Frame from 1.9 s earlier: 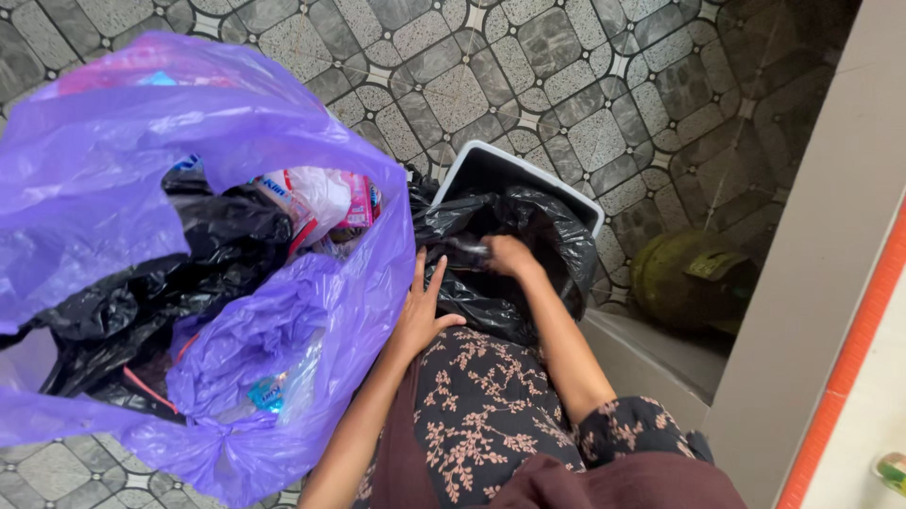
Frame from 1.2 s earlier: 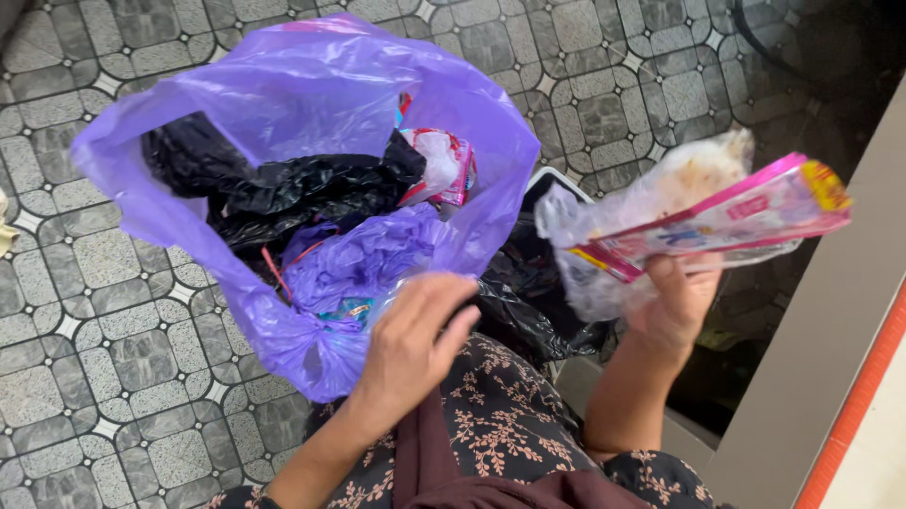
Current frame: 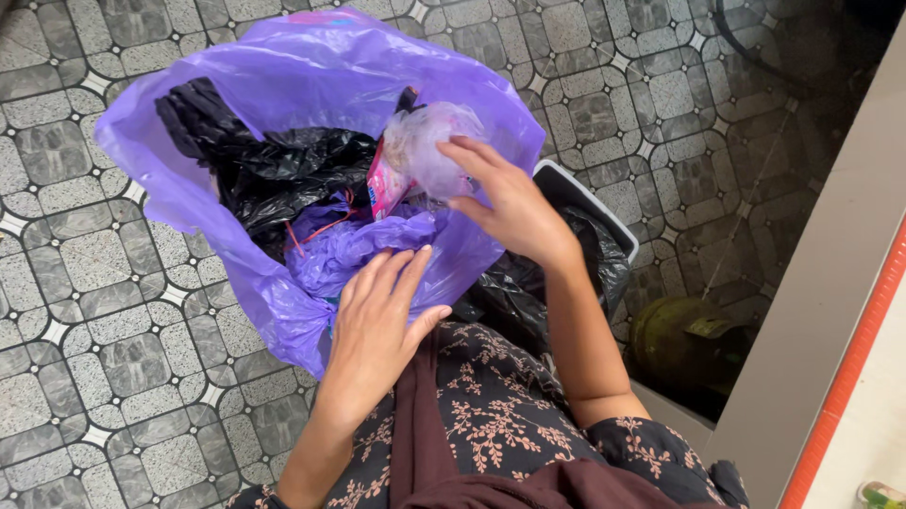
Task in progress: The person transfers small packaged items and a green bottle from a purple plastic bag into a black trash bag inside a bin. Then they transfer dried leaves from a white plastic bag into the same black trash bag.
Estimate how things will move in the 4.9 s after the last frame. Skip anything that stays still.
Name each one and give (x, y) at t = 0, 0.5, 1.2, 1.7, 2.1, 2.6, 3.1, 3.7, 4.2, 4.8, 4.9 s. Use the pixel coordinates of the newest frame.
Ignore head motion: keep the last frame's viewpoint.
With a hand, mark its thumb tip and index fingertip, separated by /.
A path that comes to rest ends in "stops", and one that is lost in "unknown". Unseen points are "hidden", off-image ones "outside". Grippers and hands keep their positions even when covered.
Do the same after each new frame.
purple plastic bag: (323, 191) (277, 185) (271, 179) (273, 183) (269, 201) (285, 213) (336, 180) (323, 202) (292, 194) (272, 194) (271, 201)
pink pouch with crumpled clear plastic: (420, 156) (392, 175) stops
white Klin detergent sachet: hidden hidden hidden hidden hidden (609, 254) (420, 129) (408, 213) stops
left hand: (449, 309)/(425, 245) (506, 300)/(502, 251) (502, 305)/(487, 240) (504, 307)/(488, 242) (500, 312)/(479, 249) (514, 361)/(510, 300) (437, 332)/(401, 276) (389, 341)/(365, 288) (532, 347)/(538, 319) (517, 308)/(509, 246) (518, 312)/(510, 250)
right hand: (454, 208)/(442, 145) (563, 229)/(561, 216) (507, 242)/(509, 235) (538, 264)/(536, 258) (542, 269)/(537, 256) (655, 300)/(658, 270) (443, 219)/(433, 178) (444, 245)/(410, 208) (565, 231)/(556, 217) (521, 247)/(519, 238) (514, 238)/(519, 227)

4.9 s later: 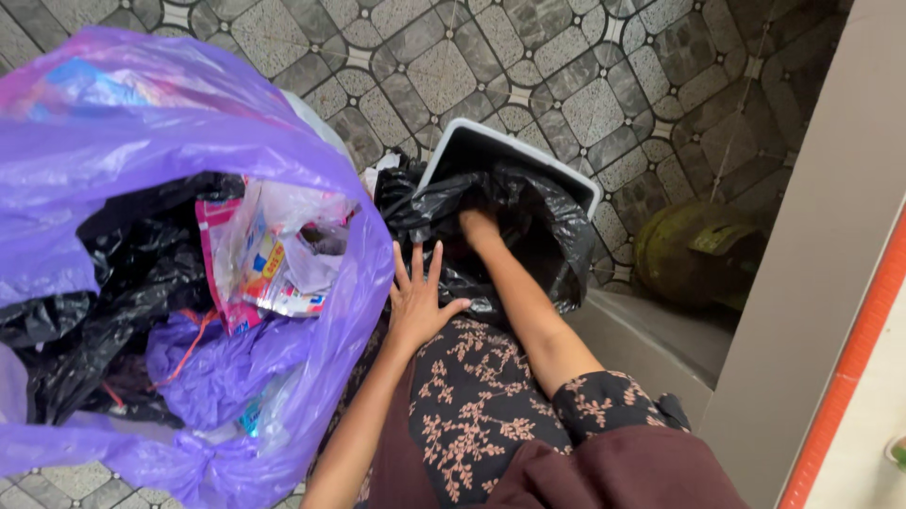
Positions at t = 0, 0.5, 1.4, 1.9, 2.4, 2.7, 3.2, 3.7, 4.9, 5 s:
purple plastic bag: (184, 276) (188, 271) (133, 361) (128, 372) (172, 312) (206, 261) (198, 259) (199, 306) (208, 287) (203, 286)
pale crumpled wrapper: hidden hidden (257, 299) (258, 339) (274, 303) stops
white Klin sachet with yellow price label: hidden hidden hidden hidden hidden hidden hidden (430, 201) (295, 283) (295, 283)
left hand: (469, 304)/(437, 243) (463, 309)/(432, 247) (318, 431)/(267, 381) (311, 465)/(299, 418) (452, 335)/(442, 298) (462, 291)/(433, 238) (463, 294)/(434, 240) (435, 325)/(392, 280) (467, 324)/(432, 255) (467, 328)/(434, 256)
right hand: (459, 204)/(461, 189) (474, 238)/(470, 224) (306, 345)/(288, 351) (301, 386)/(265, 354) (471, 228)/(464, 225) (497, 233)/(502, 221) (483, 227)/(479, 220) (429, 336)/(413, 324) (471, 246)/(468, 234) (465, 246)/(463, 234)

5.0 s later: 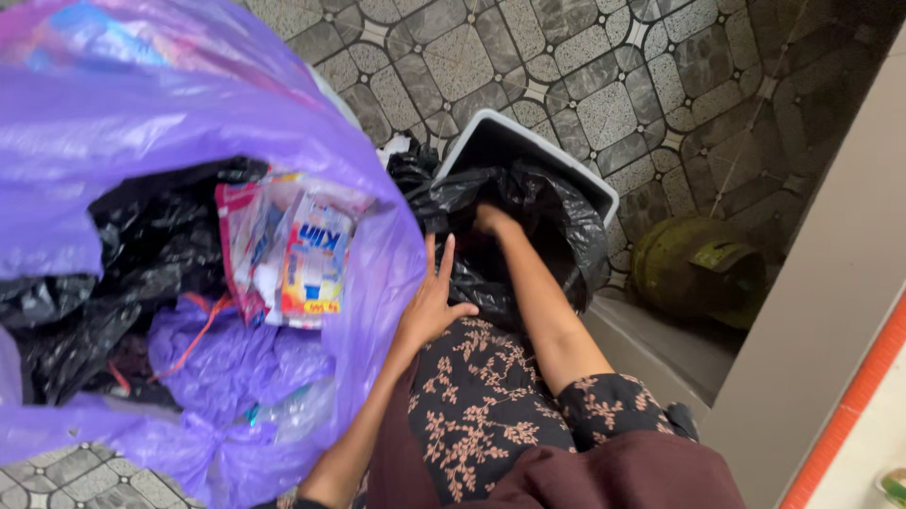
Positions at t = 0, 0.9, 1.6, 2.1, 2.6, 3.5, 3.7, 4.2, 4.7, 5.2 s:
purple plastic bag: (198, 247) (200, 263) (123, 337) (102, 283) (174, 234) (171, 306) (149, 323) (98, 350) (187, 211) (182, 219)
green banana peel: hidden (495, 214) (229, 348) stops
red-edged pink and blue sachet: hidden hidden hidden hidden hidden (473, 274) (228, 330) (190, 306) stops
left hand: (476, 311)/(447, 233) (473, 307)/(442, 238) outside/(387, 442) (295, 416)/(278, 393) (317, 415)/(315, 405) (291, 492)/(275, 460) outside/(265, 476) (374, 473)/(374, 431) (462, 296)/(455, 259) (462, 293)/(451, 265)
right hand: (472, 227)/(471, 215) (487, 225)/(484, 209) (243, 393)/(165, 392) (489, 233)/(483, 227) (483, 219)/(482, 208) (497, 364)/(497, 350) (281, 407)/(233, 409) (482, 252)/(473, 242) (479, 238)/(482, 235) (485, 206)/(490, 199)

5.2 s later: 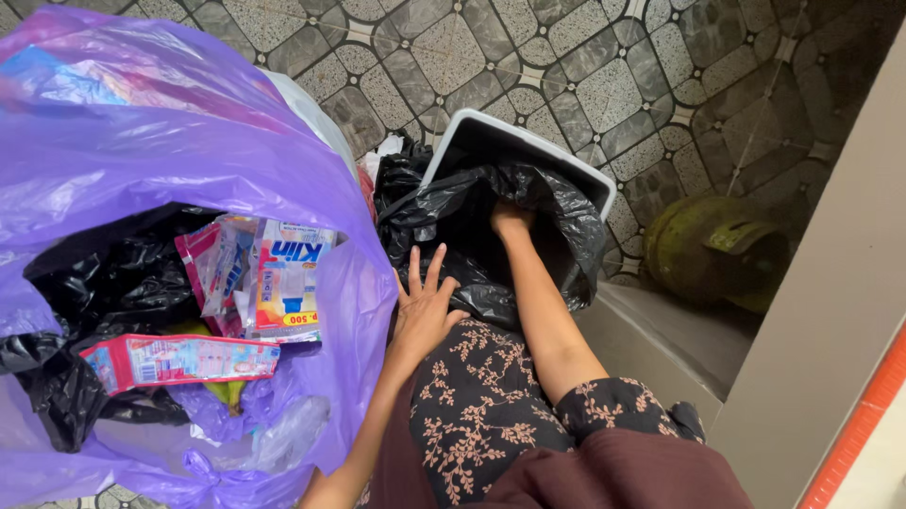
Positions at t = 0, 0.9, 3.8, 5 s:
purple plastic bag: (187, 276) (213, 293) (217, 295) (212, 433)
red and teal sachets: hidden (491, 240) outside outside
left hand: (467, 314)/(454, 288) (477, 315)/(469, 290) (172, 455)/(80, 464) (332, 435)/(300, 417)
right hand: (492, 212)/(497, 203) (481, 228)/(490, 233) (495, 212)/(501, 208) outside

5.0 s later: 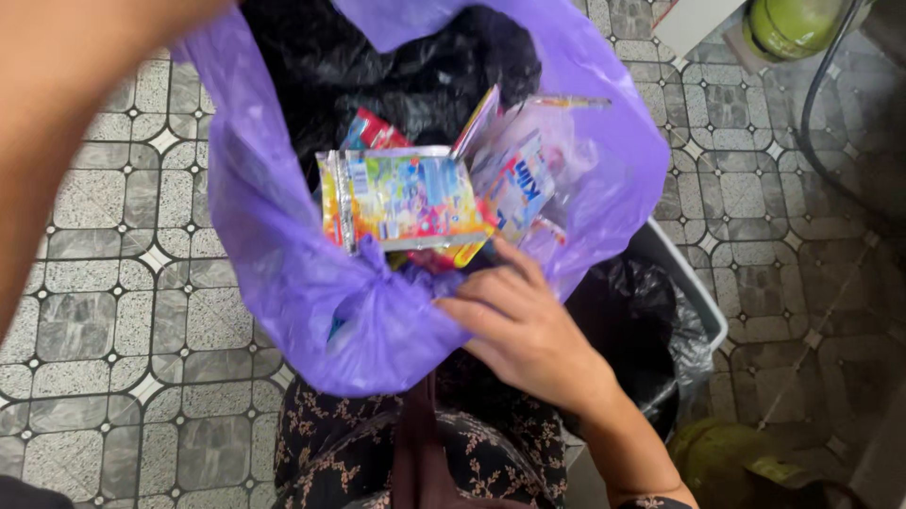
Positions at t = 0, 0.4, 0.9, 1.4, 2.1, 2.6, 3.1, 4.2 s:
purple plastic bag: (425, 184) (393, 138) (237, 270) (295, 307) (369, 308) (369, 309) (394, 322) (371, 326)
colorful floral foil sachet: (403, 201) (422, 155) (422, 155) (422, 155) hidden hidden hidden hidden
left hand: (407, 287)/(417, 249) (417, 370)/(421, 349) (276, 285)/(269, 273) (107, 134)/(119, 138) (356, 338)/(348, 326) (374, 235)/(351, 188) (350, 323)/(362, 321) (386, 324)/(393, 315)
right hand: (453, 334)/(432, 297) (591, 216)/(570, 184) (471, 311)/(430, 312) (427, 389)/(413, 390) (384, 409)/(395, 387) (404, 382)/(405, 364) (461, 333)/(463, 332) (411, 340)/(409, 330)

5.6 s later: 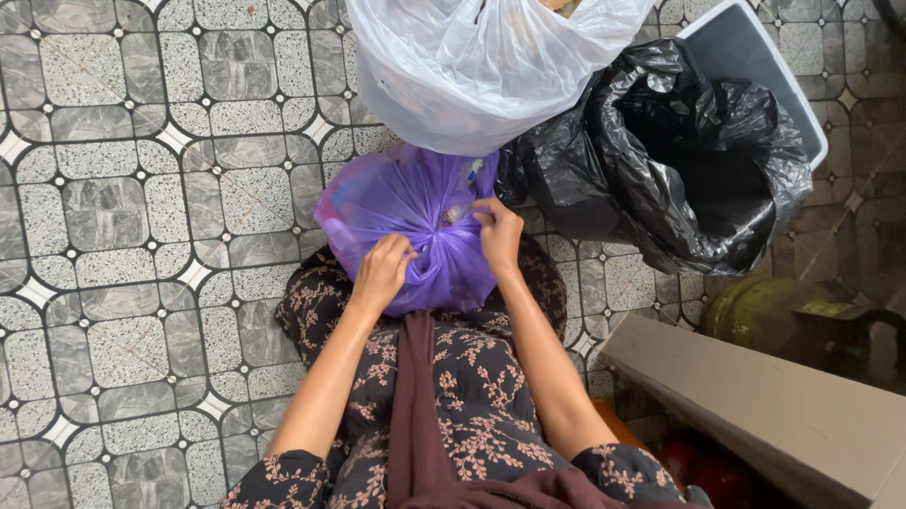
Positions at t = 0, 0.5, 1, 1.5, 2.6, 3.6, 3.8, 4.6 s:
purple plastic bag: (411, 230) (353, 207) (211, 33) (213, 19) stops
black trash bag: (682, 158) (682, 158) (682, 158) (682, 158) (762, 195) (277, 170) (284, 95) (321, 142)
left hand: (414, 255)/(408, 247) (289, 179)/(290, 172) (198, 81)/(194, 70) (252, 145)/(250, 136) (614, 317)/(631, 283) (288, 217)/(257, 187) (302, 133)/(266, 104) (342, 203)/(315, 167)
right hand: (479, 215)/(474, 203) (380, 162)/(361, 157) (274, 62)/(252, 55) (360, 188)/(345, 169) (639, 327)/(672, 317) (369, 279)/(366, 245) (442, 236)/(443, 216) (475, 207)/(493, 187)

